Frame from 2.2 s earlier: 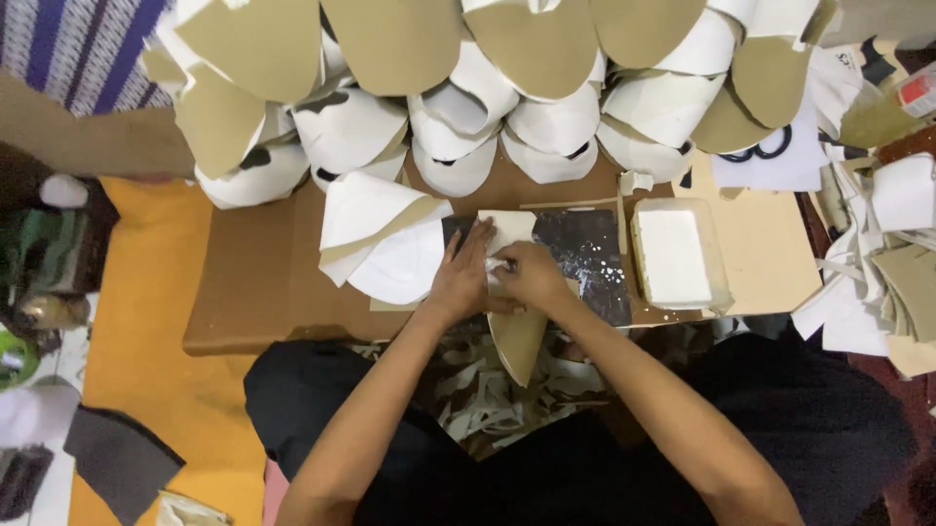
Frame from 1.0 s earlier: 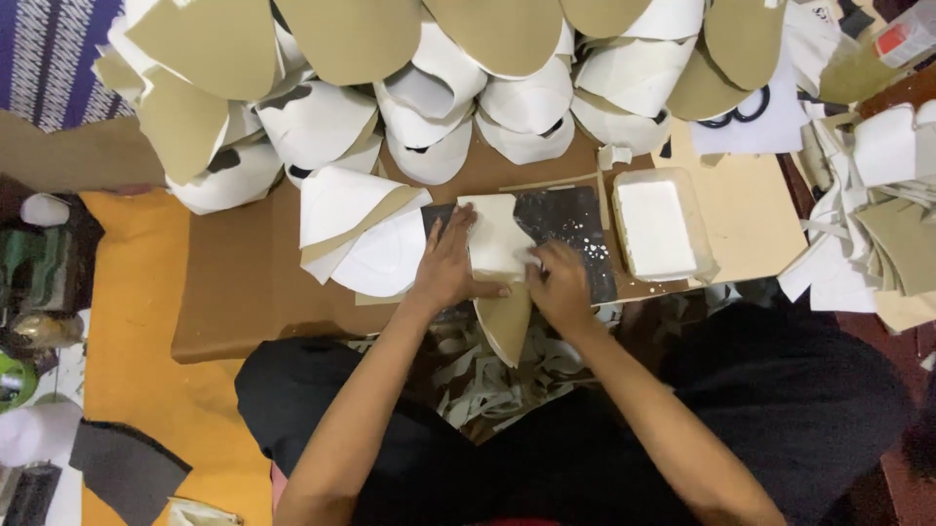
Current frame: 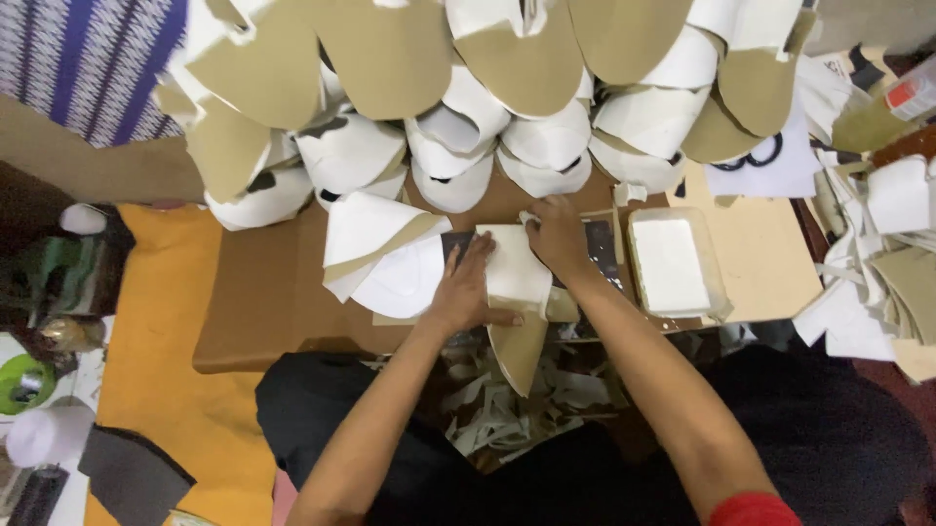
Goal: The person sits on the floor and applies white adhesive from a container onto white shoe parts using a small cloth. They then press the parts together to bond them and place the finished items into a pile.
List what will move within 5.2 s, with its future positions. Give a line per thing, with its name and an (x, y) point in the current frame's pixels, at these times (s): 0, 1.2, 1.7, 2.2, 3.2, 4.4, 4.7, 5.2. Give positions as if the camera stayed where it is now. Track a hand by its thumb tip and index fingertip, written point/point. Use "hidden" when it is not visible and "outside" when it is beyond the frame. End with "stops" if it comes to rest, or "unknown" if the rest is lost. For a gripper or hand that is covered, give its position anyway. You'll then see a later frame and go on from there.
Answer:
small glue cloth: (528, 219) (539, 288) (550, 256) (521, 260) (532, 231) (547, 318) (582, 285) (599, 249)
left hand: (520, 323)/(494, 245) (522, 321)/(494, 245) (523, 321)/(495, 246) (521, 323)/(495, 244) (512, 234)/(478, 237) (505, 286)/(504, 248) (527, 275)/(504, 239) (548, 300)/(535, 266)
right hand: (529, 219)/(529, 211) (540, 292)/(538, 281) (554, 263)/(553, 258) (519, 258)/(516, 253) (526, 228)/(524, 222) (542, 323)/(535, 299) (591, 289)/(592, 271) (605, 257)/(611, 242)

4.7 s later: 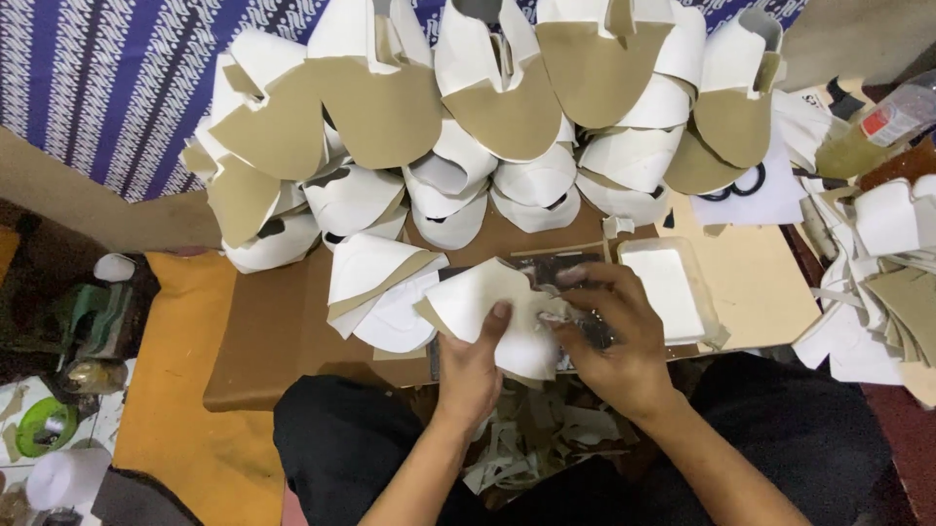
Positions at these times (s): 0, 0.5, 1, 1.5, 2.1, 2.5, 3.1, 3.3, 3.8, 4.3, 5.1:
small glue cloth: (553, 310) (573, 276) (608, 297) (931, 112) (754, 128) (646, 234) (516, 354) (524, 353) (541, 343) (537, 353) (553, 323)
white and tan shoe upper: (490, 317) (499, 320) (546, 289) (857, 178) (749, 196) (766, 193) stops
white and tan shoe upper: (382, 289) (382, 289) (382, 289) (382, 289) (382, 289) (400, 284) (475, 355) (492, 333) (491, 331) (476, 331) (507, 335)
left hand: (504, 302)/(485, 270) (524, 325)/(516, 294) (543, 273)/(562, 263) (466, 273)/(469, 271) (390, 298)/(357, 274) (388, 298)/(341, 242) (461, 296)/(442, 273) (459, 297)/(434, 295) (471, 301)/(488, 297) (462, 295)/(479, 289) (514, 309)/(500, 285)
right hand: (562, 313)/(560, 296) (579, 283)/(584, 269) (604, 302)/(598, 283) (924, 113)/outside (745, 128)/(764, 129) (646, 241)/(657, 230) (515, 369)/(507, 350) (526, 360)/(522, 334) (540, 342)/(529, 331) (538, 354)/(533, 344) (541, 320)/(542, 321)

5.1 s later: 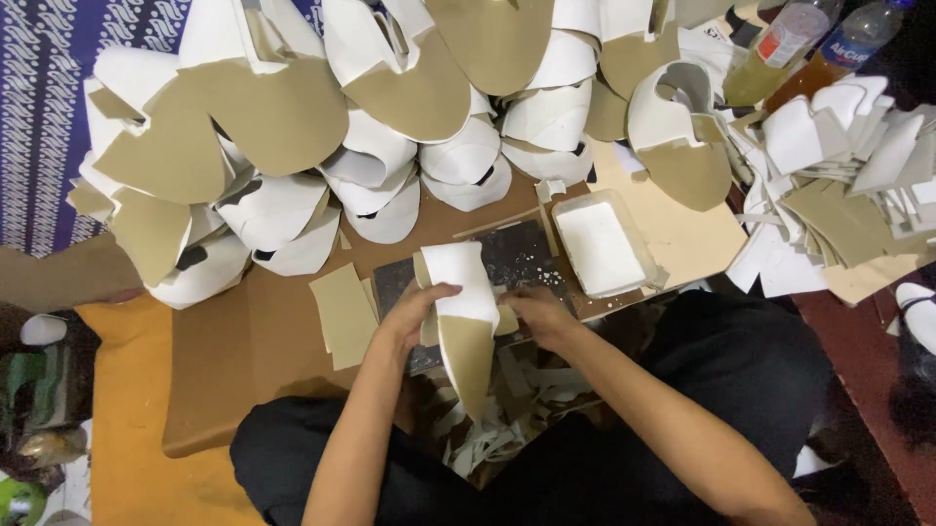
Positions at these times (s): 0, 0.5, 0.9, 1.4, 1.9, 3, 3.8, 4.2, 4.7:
small glue cloth: (503, 298) (508, 276) (515, 273) (502, 292) (500, 279) (486, 331) (502, 328) (498, 326) (499, 302)
white and tan shoe upper: (461, 319) (462, 311) (463, 312) (450, 275) (466, 309) (457, 296) (459, 298) (463, 286) (465, 276)
left hand: (460, 293)/(446, 271) (454, 293)/(442, 265) (461, 337)/(459, 313) (456, 299)/(444, 291) (458, 303)/(472, 299) (452, 268)/(435, 252) (466, 313)/(409, 284) (458, 262)/(438, 247) (474, 265)/(480, 259)
right hand: (491, 297)/(494, 298) (509, 278)/(504, 276) (510, 270)/(508, 264) (502, 292)/(498, 274) (502, 290)/(498, 288) (488, 330)/(493, 322) (499, 333)/(503, 324) (498, 331)/(498, 320) (505, 310)/(505, 297)

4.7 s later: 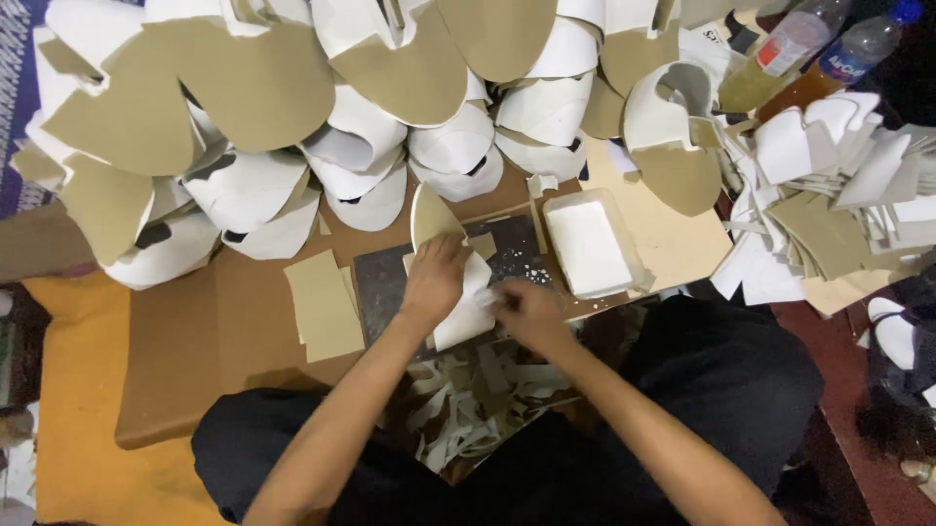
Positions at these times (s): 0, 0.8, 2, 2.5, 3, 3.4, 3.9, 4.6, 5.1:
small glue cloth: (487, 298) (590, 214) (472, 255) (429, 281) (458, 306) (478, 308) (471, 253) (491, 268) (480, 315)
left hand: (462, 258)/(469, 253) (476, 328)/(459, 264) (452, 329)/(426, 252) (451, 341)/(424, 252) stops
right hand: (492, 307)/(493, 293) (599, 221)/(596, 213) (470, 260)/(473, 251) (433, 284)/(427, 284) (463, 301)/(455, 310) (481, 311)/(469, 304) (472, 256)/(471, 249) (494, 270)/(489, 270) (492, 314)/(476, 313)

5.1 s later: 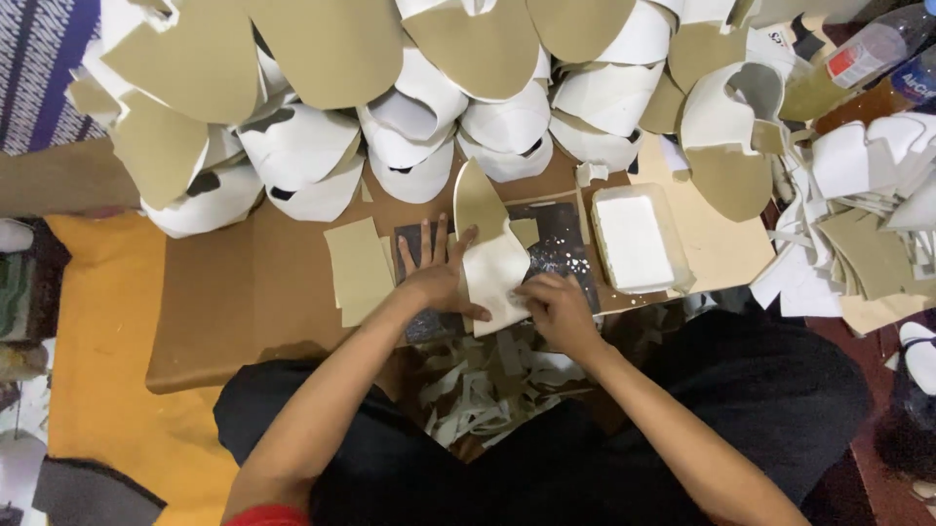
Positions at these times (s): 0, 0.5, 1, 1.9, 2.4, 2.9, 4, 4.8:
small glue cloth: (518, 298) (535, 242) (511, 230) (466, 263) (525, 310) (543, 301) (542, 249) (506, 220)
right hand: (529, 298)/(514, 295) (538, 238)/(538, 232) (510, 235)/(512, 225) (472, 267)/(465, 257) (533, 316)/(520, 309) (547, 304)/(546, 303) (540, 248)/(546, 242) (511, 227)/(512, 222)

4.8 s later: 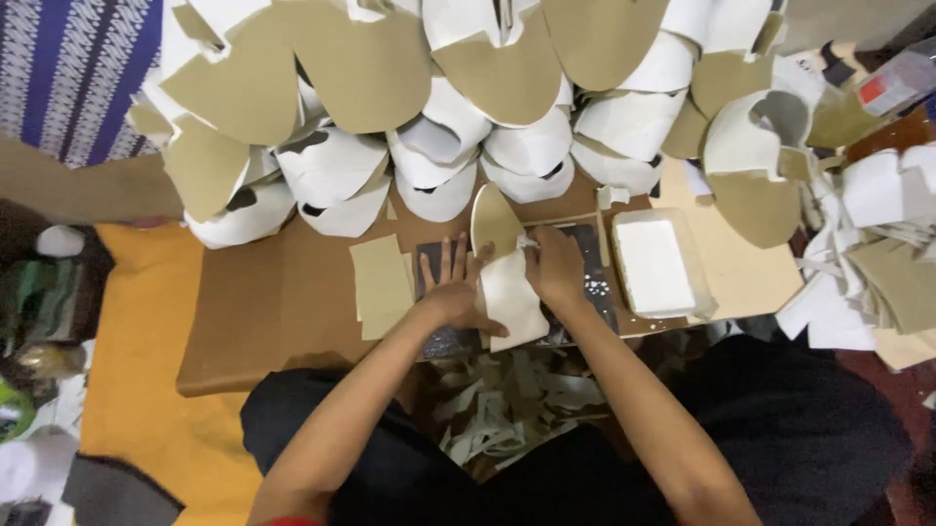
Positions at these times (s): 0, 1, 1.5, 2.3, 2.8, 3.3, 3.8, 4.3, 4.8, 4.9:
small glue cloth: (526, 241) (554, 328) (552, 325) (553, 324) (675, 252) (661, 257) (578, 302) (558, 293) (569, 251) (569, 277)
white and tan shoe upper: (506, 264) (513, 266) (513, 273) (517, 283) (515, 280) (519, 287) (516, 290) (510, 287) stops
left hand: (509, 340)/(485, 244) (530, 320)/(483, 297) (534, 321)/(513, 317) (551, 275)/(530, 233) (554, 288)/(557, 277) (565, 323)/(556, 264) (563, 333)/(542, 267) stops
right hand: (531, 247)/(532, 243) (554, 336)/(549, 319) (553, 325)/(544, 304) (558, 328)/(556, 315) (683, 266)/(684, 245) (663, 271)/(666, 261) (587, 304)/(581, 289) (569, 292)/(561, 296) (576, 253)/(572, 247) (574, 272)/(567, 267)

